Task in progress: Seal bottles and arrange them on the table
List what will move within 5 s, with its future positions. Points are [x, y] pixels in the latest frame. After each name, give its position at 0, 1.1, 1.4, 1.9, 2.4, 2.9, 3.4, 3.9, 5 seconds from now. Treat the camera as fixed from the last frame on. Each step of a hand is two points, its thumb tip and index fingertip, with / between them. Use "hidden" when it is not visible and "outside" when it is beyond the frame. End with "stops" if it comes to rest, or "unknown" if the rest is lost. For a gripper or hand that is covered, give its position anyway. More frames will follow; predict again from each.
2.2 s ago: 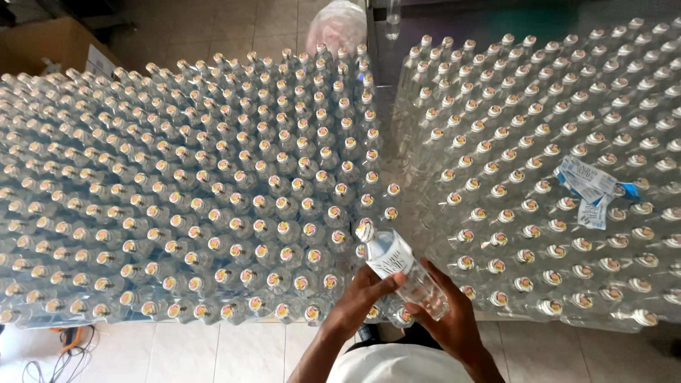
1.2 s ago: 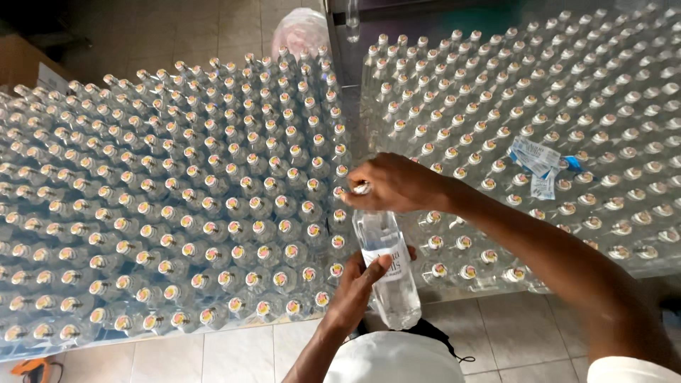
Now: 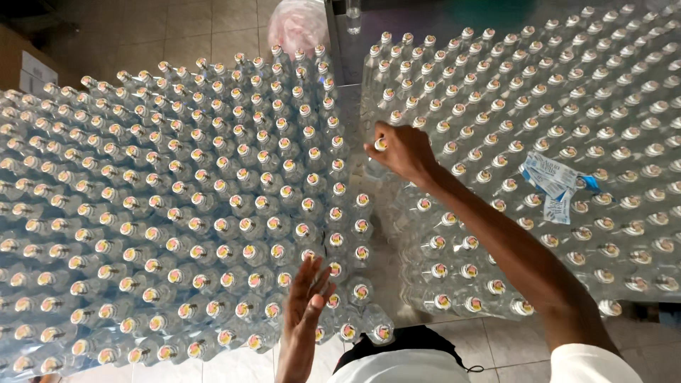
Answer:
clear capped plastic bottle: [379, 165] [361, 189] stops
clear capped plastic bottle: hidden hidden hidden hidden hidden [405, 153] [401, 171] [383, 266] [386, 278]
white and blue label sleeve: [550, 172] [550, 172] [550, 172] [537, 178] [540, 179] [379, 250] [346, 276] [384, 275] [355, 244]
left hand: [319, 294]/[311, 258] [356, 229]/[360, 211] [361, 225]/[359, 211] [386, 210]/[377, 192] [427, 228]/[417, 205] [378, 249]/[369, 234] [342, 282]/[340, 270] [380, 277]/[370, 277] [351, 249]/[352, 234]
right hand: [365, 146]/[380, 144] [502, 159]/[504, 132] [564, 154]/[570, 137] [551, 178]/[549, 164] [550, 175]/[545, 172] [406, 164]/[407, 166] [396, 162]/[399, 147] [349, 217]/[351, 199] [392, 313]/[406, 262]

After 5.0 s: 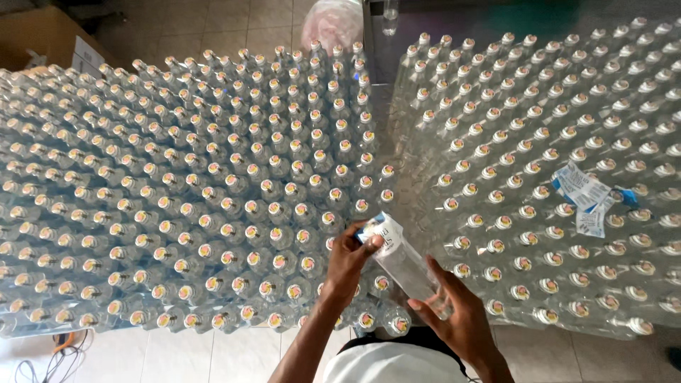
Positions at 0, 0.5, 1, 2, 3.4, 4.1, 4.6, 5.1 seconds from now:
clear capped plastic bottle: [410, 271] [403, 269] [386, 249] [425, 161] [398, 160] stops
clear capped plastic bottle: hidden hidden hidden hidden [425, 134] [425, 134] [416, 141] [443, 210]
white and blue label sleeve: [382, 234] [415, 293] [401, 293] [418, 168] hidden hidden hidden hidden
white and blue label sleeve: hidden hidden hidden [592, 179] [579, 178] [415, 247] [390, 264] [397, 240]
left hand: [379, 238]/[379, 225] [409, 295]/[408, 258] [391, 229]/[388, 217] [424, 180]/[389, 133] [437, 222]/[436, 206] [404, 246]/[395, 229] [387, 270]/[378, 271] [412, 253]/[398, 246]
right hand: [414, 307]/[430, 258] [428, 315]/[447, 248] [405, 280]/[411, 229] [424, 148]/[432, 138] [586, 169]/[586, 161] [428, 209]/[421, 201] [415, 130]/[423, 118] [438, 185]/[428, 162]

